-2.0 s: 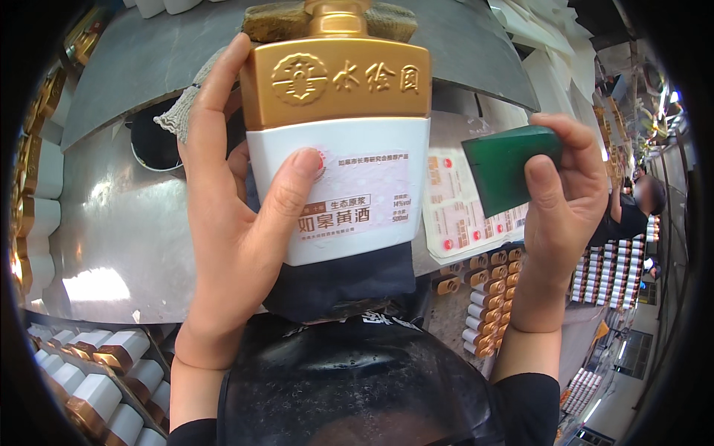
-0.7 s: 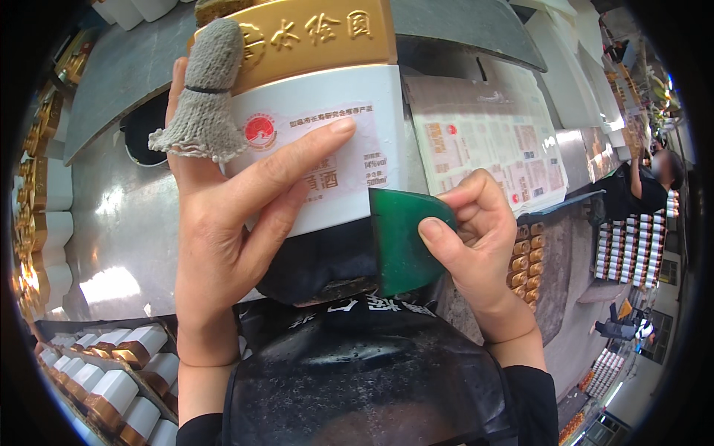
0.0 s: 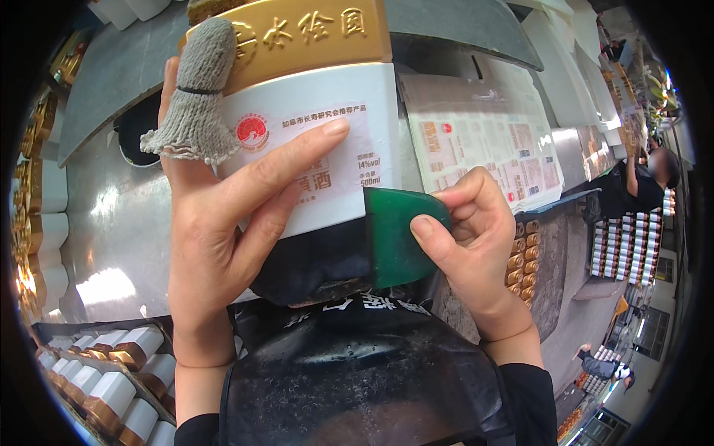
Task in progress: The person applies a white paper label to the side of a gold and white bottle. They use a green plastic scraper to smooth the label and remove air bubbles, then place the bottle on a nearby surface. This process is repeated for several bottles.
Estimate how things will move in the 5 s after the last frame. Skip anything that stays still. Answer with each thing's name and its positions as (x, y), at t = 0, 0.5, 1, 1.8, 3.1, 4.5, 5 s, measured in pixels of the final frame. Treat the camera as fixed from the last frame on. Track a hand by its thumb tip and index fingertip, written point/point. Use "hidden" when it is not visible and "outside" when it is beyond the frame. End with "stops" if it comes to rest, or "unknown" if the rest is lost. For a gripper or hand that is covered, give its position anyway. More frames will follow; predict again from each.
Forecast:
green plastic scraper: (402, 234) (418, 223) (312, 156) (376, 105) (224, 283) (439, 104) (443, 101)
left hand: (262, 186)/(303, 138) (264, 185)/(244, 91) (294, 209)/(189, 89) (178, 191)/(172, 112) (138, 189)/(144, 133) (135, 134)/(134, 92) (145, 156)/(146, 111)
right hand: (413, 220)/(442, 204) (441, 211)/(466, 183) (377, 152)/(335, 75) (409, 172)/(387, 173) (280, 284)/(278, 270) (397, 87)/(390, 77) (403, 85)/(395, 77)

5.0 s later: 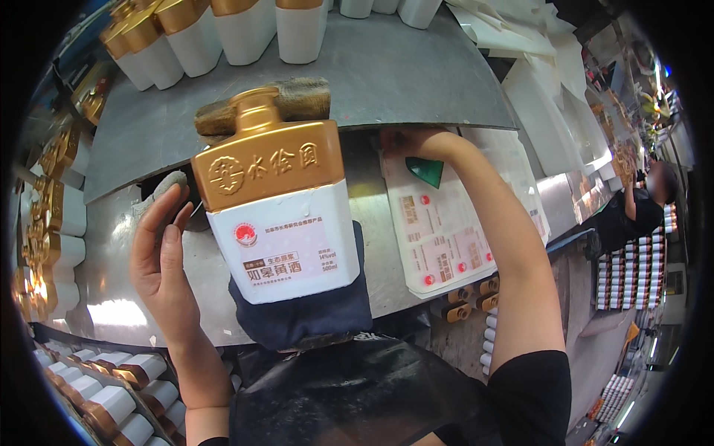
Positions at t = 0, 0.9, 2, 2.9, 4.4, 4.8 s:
green plastic scraper: (425, 171) (423, 170) (422, 164) (383, 151) (446, 250) (466, 252)
left hand: (170, 227)/(170, 191) (186, 231)/(193, 201) (254, 130)/(249, 108) (257, 135)/(259, 116) (297, 173)/(296, 118) (197, 164)/(225, 132)
right hand: (388, 158)/(382, 149) (391, 151)/(388, 138) (316, 103)/(303, 130) (291, 121)/(296, 99) (401, 182)/(405, 173) (430, 182)/(430, 180)

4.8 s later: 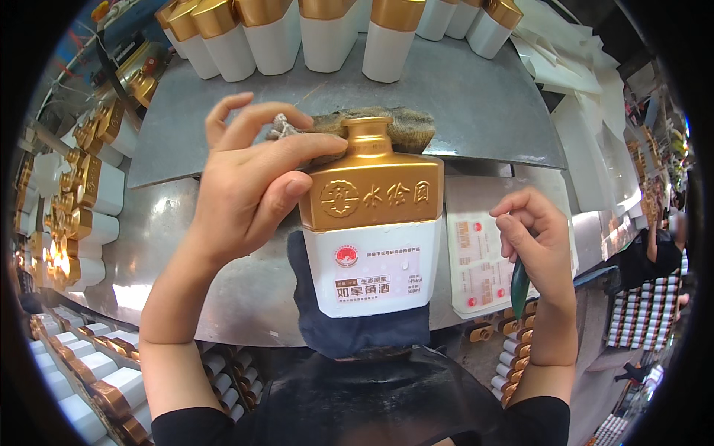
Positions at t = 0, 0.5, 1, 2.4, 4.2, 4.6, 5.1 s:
gold and white bottle: (371, 225) (371, 225) (371, 225) (373, 226) (472, 361) (486, 346) (499, 334)
green plastic scraper: (520, 284) (532, 267) (524, 263) (467, 152) (478, 386) (479, 360) (488, 340)
left hand: (317, 183)/(322, 144) (260, 125)/(320, 82) (218, 217)/(225, 182) (268, 279)/(256, 216) (337, 281)/(344, 195) (256, 194)/(249, 149) (187, 209)/(187, 182)
right hand: (499, 219)/(498, 216) (506, 184)/(504, 186) (493, 181)/(492, 186) (368, 92)/(383, 101) (494, 365)/(486, 372) (500, 349)/(496, 352) (506, 334)/(502, 335)

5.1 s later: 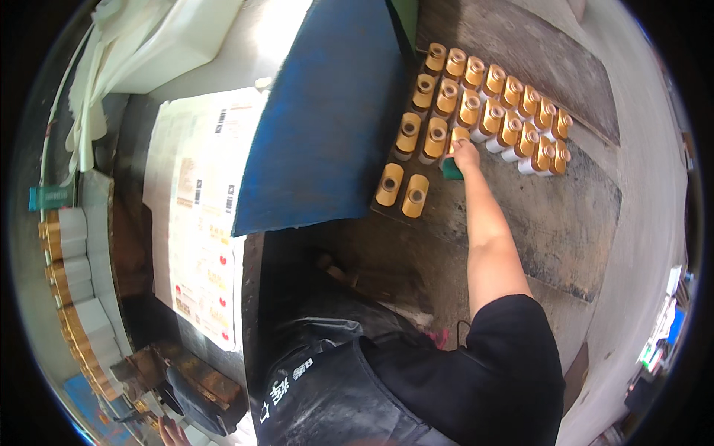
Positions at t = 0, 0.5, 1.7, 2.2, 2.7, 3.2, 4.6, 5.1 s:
green plastic scraper: (451, 168) (415, 162) (222, 208) (239, 246) (244, 170) (206, 101) (176, 190) (148, 330)
gold and white bottle: hidden (109, 406) (130, 390) (168, 410) (179, 400) (177, 396) (179, 395) (156, 409)
label with barcode and text: hidden (179, 202) (179, 202) (179, 202) (189, 187) (191, 194) (172, 211) (130, 321)
left hand: (166, 428)/(161, 420) (153, 416)/(141, 407) (134, 395)/(136, 395) (168, 434)/(167, 415) (169, 422)/(176, 407) (166, 429)/(166, 410) (184, 418)/(180, 409) (211, 410)/(163, 407)
right hand: (453, 141)/(455, 145) (374, 120)/(368, 127) (199, 176)/(194, 186) (191, 225)/(198, 216) (207, 154)/(196, 158) (164, 109)/(156, 107) (171, 216)/(169, 204) (118, 307)/(115, 305)

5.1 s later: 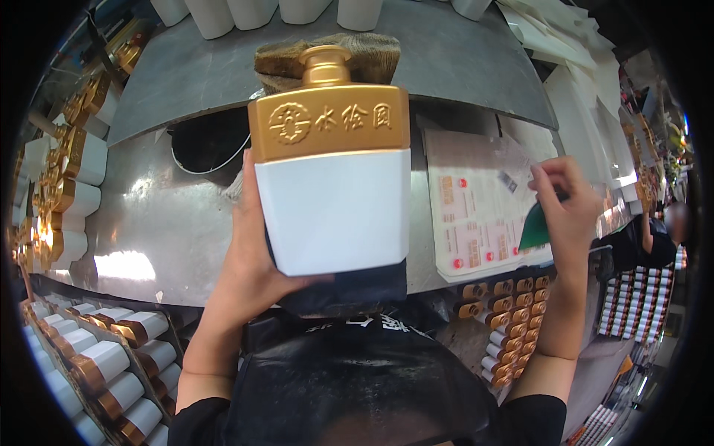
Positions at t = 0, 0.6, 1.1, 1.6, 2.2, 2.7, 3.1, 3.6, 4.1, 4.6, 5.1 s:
green plastic scraper: (535, 226) (426, 254) (432, 256) (430, 255) (431, 261) (430, 270) (428, 261) stops
label with barcode and text: (511, 167) (343, 207) stops
left hand: (332, 269)/(258, 151) (324, 230)/(254, 123) (294, 171)/(249, 101) (310, 176)/(253, 101) (295, 171)/(253, 100) (309, 216)/(259, 121) (306, 202)/(259, 120) (307, 208)/(258, 120) (301, 196)/(257, 121) (301, 190)/(258, 120) (294, 182)/(257, 117)
right hand: (537, 169)/(543, 169) (409, 176)/(424, 165) (385, 170)/(413, 125) (381, 168)/(405, 123) (387, 186)/(407, 122) (385, 202)/(409, 131) (381, 182)/(406, 130) (383, 175)/(403, 132) (379, 178)/(404, 135) (384, 171)/(403, 134) (383, 172)/(402, 134)

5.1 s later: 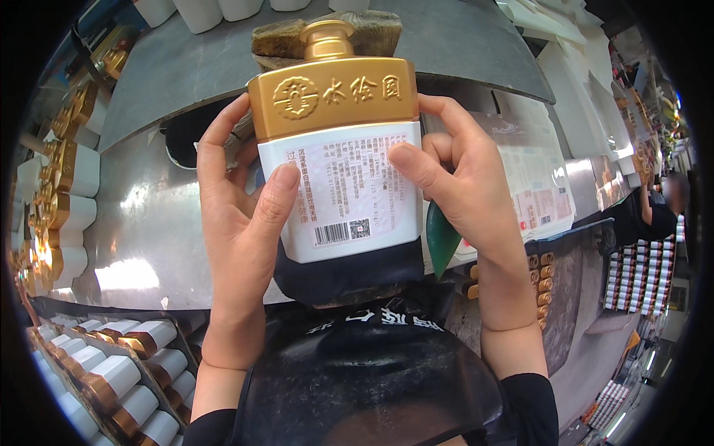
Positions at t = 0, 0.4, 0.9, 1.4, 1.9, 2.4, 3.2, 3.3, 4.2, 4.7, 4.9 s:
green plastic scraper: (441, 236) (440, 234) (358, 183) (344, 135) (430, 274) (365, 127) (325, 326) (430, 268) (500, 236) (510, 202) (522, 201)
gold and white bottle: (339, 152) (337, 152) (329, 156) (323, 159) (323, 159) (323, 159) (323, 159) (342, 151) (340, 135) (294, 156) (294, 155)
label with red logo: hidden hidden hidden hidden hidden hidden (484, 178) (477, 177) (450, 176) (445, 147) (444, 148)
left hand: (297, 168)/(251, 105) (294, 167)/(250, 107) (339, 237)/(251, 119) (211, 191)/(229, 135) (227, 183)/(241, 138) (233, 186)/(246, 140) (308, 272)/(201, 148) (324, 245)/(182, 149) (235, 205)/(172, 124) (171, 165)/(161, 125) (178, 167)/(170, 127)
right hand: (390, 151)/(403, 113) (404, 139)/(402, 113) (380, 164)/(369, 116) (398, 211)/(362, 214) (462, 262)/(443, 264) (387, 186)/(367, 172) (383, 341)/(373, 322) (453, 268)/(449, 237) (487, 196)/(474, 173) (497, 167)/(479, 146) (512, 168)/(497, 147)

